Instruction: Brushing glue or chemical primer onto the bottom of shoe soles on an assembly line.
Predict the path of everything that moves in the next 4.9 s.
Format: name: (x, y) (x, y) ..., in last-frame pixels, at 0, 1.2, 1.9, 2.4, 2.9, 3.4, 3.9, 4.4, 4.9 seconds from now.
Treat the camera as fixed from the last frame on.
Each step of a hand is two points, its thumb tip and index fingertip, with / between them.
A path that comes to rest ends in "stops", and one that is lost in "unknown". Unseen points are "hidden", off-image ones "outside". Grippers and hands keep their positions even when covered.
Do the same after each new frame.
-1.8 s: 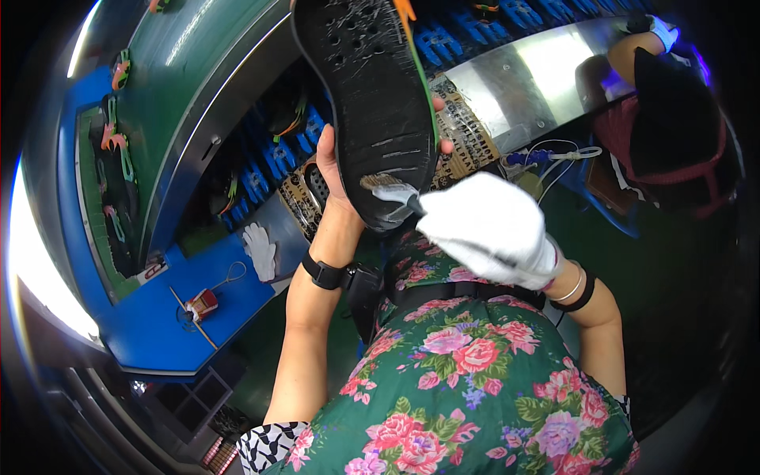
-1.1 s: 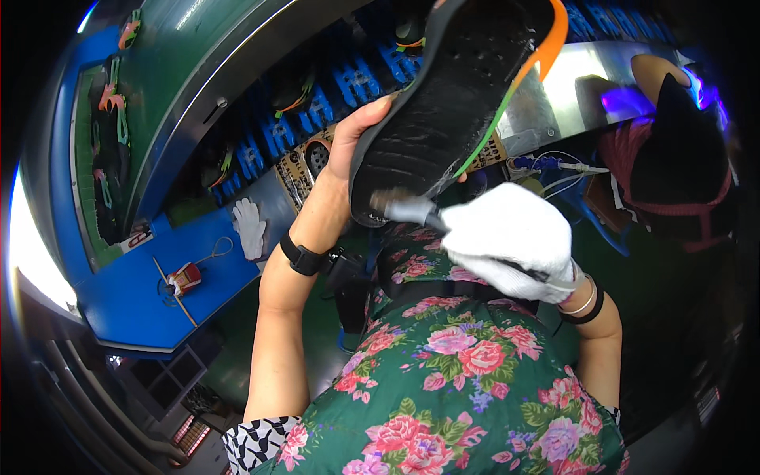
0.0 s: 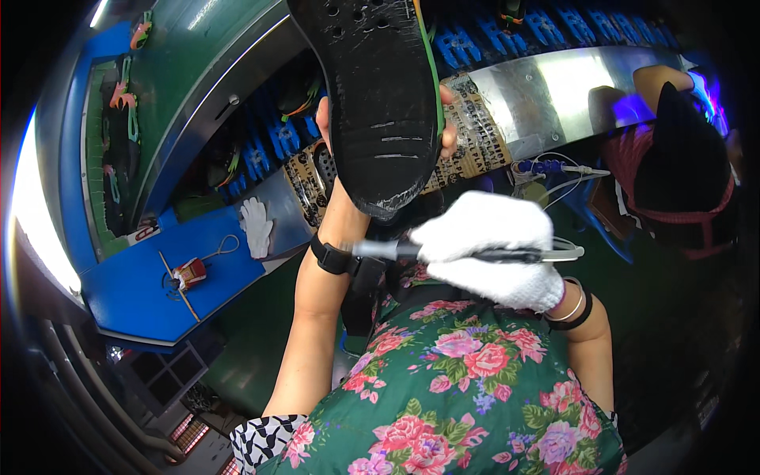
black shoe sole with orange and green trim: (380, 89) (343, 114) hidden hidden hidden hidden hidden hidden hidden
black shoe sole with orange and green trim: hidden hidden hidden hidden outside (336, 63) (441, 117) (474, 123) (470, 113)
glue brush with feed tube: (442, 252) (480, 223) (485, 177) (572, 182) (562, 175) (565, 164) (532, 138) (539, 91) (493, 135)
left hand: (301, 100)/(439, 82) (269, 146)/(371, 100) (248, 12)/outside unknown
right hand: (437, 260)/(432, 243) (474, 239)/(474, 225) (479, 185)/(479, 168) (567, 185)/(568, 174) (557, 182)/(557, 168) (558, 171)/(559, 148) (531, 164)/(544, 148) (510, 147)/(513, 130) (498, 174)/(496, 151)

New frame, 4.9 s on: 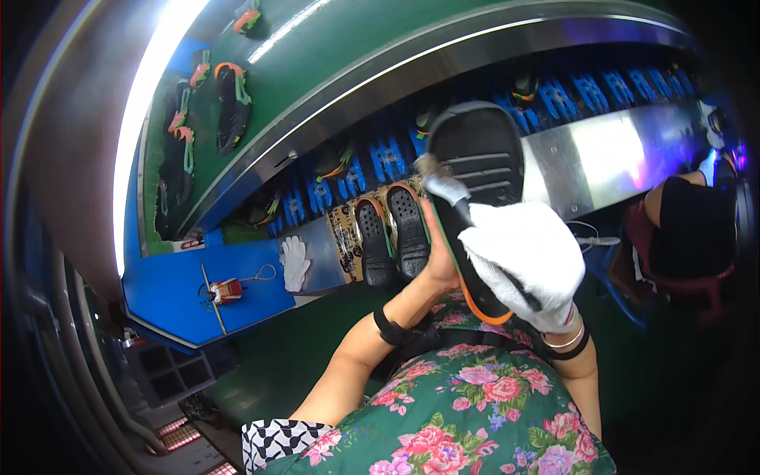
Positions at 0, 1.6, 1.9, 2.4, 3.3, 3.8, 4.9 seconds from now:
black shoe sole with orange and green trim: (477, 196) (434, 173) (429, 171) (427, 169) (427, 166) (432, 158) (436, 158)
glue brush with feed tube: (477, 226) (488, 274) (497, 271) (505, 268) (506, 279) (507, 285) (517, 284)
left hand: (404, 209)/(473, 190) (401, 195)/(478, 196) (391, 192)/(473, 189) (397, 188)/(475, 195) (421, 188)/(474, 190) (428, 191)/(481, 179) (420, 180)/(485, 173)
right hand: (481, 255)/(475, 240) (486, 288)/(485, 275) (495, 282)/(500, 263) (500, 282)/(503, 263) (504, 289)/(505, 277) (505, 301)/(504, 285) (514, 303)/(512, 290)

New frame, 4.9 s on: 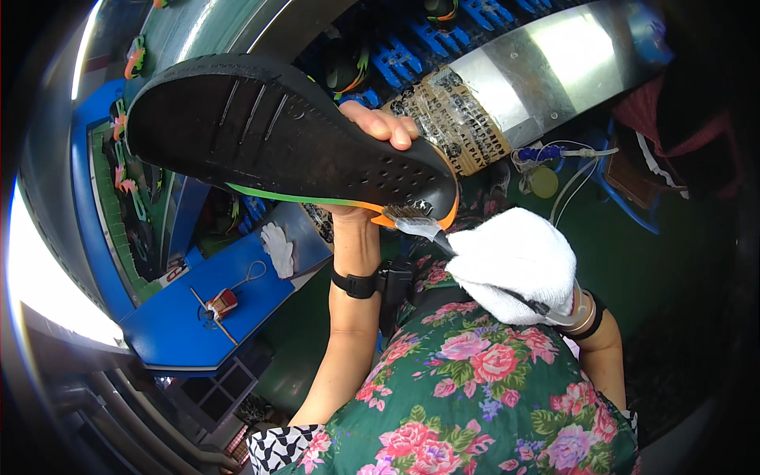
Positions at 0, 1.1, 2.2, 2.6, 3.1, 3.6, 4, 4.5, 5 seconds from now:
black shoe sole with orange and green trim: (294, 140) (303, 138) (388, 120) (416, 110) (469, 142) (444, 137) (428, 141) (417, 126) (414, 134)
glue brush with feed tube: (461, 255) (463, 249) (477, 265) (472, 244) (481, 273) (482, 241) (498, 165) (505, 180) (457, 124)
left hand: (287, 173)/(370, 129) (304, 172)/(385, 133) (323, 134)/(437, 137) (310, 110)/(434, 80) (400, 94)/(472, 130) (383, 94)/(459, 130) (400, 142)/(442, 131) (354, 142)/(442, 122) (381, 150)/(450, 125)
right hand: (465, 276)/(450, 268) (468, 274)/(456, 269) (482, 282)/(469, 268) (472, 271)/(456, 254) (487, 286)/(471, 275) (479, 255)/(473, 243) (490, 178)/(479, 156) (494, 195)/(497, 180) (466, 172)/(429, 129)

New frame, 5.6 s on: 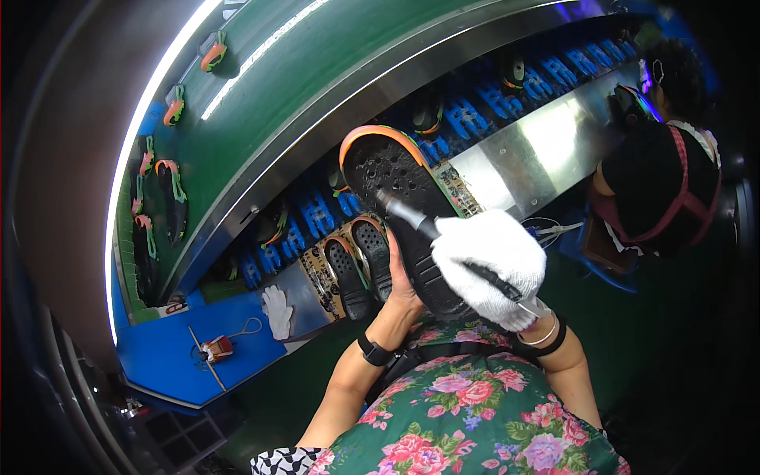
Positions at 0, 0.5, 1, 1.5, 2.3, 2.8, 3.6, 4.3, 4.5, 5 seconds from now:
black shoe sole with orange and green trim: (410, 221) (400, 199) (384, 205) (388, 197) (437, 196) (464, 201) (482, 210) (439, 177) (441, 173) (460, 214)
glue brush with feed tube: (445, 241) (434, 273) (458, 265) (471, 290) (469, 283) (464, 305) (480, 284) (478, 304) (479, 290) (522, 179)
left hand: (379, 230)/(430, 208) (362, 223)/(439, 186) (354, 216)/(421, 176) (346, 216)/(413, 170) (379, 203)/(452, 194) (394, 209)/(440, 200) (418, 205)/(451, 210) (370, 197)/(446, 188) (378, 191)/(457, 182) (418, 221)/(477, 215)
right hand: (446, 262)/(440, 242) (437, 292)/(425, 281) (459, 289)/(453, 278) (464, 308)/(461, 289) (471, 296)/(463, 287) (471, 323)/(454, 318) (482, 304)/(472, 294) (470, 317)/(467, 311) (472, 300)/(469, 291) (513, 191)/(506, 173)

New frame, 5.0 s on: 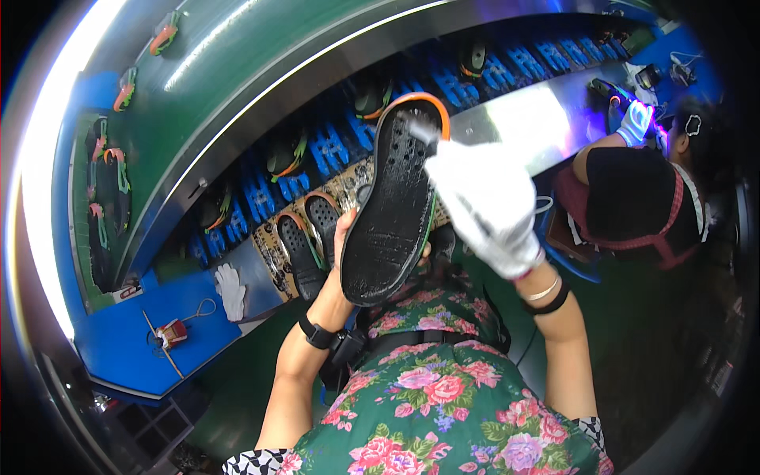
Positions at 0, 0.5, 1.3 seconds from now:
black shoe sole with orange and green trim: (394, 202) (389, 163) (305, 176)
glue brush with feed tube: (457, 172) (400, 262) (426, 280)
left hand: (348, 208)/(414, 203) (322, 165)/(380, 158) (235, 209)/(323, 165)
right hand: (446, 184)/(437, 165) (401, 280)/(389, 270) (433, 291)/(438, 279)

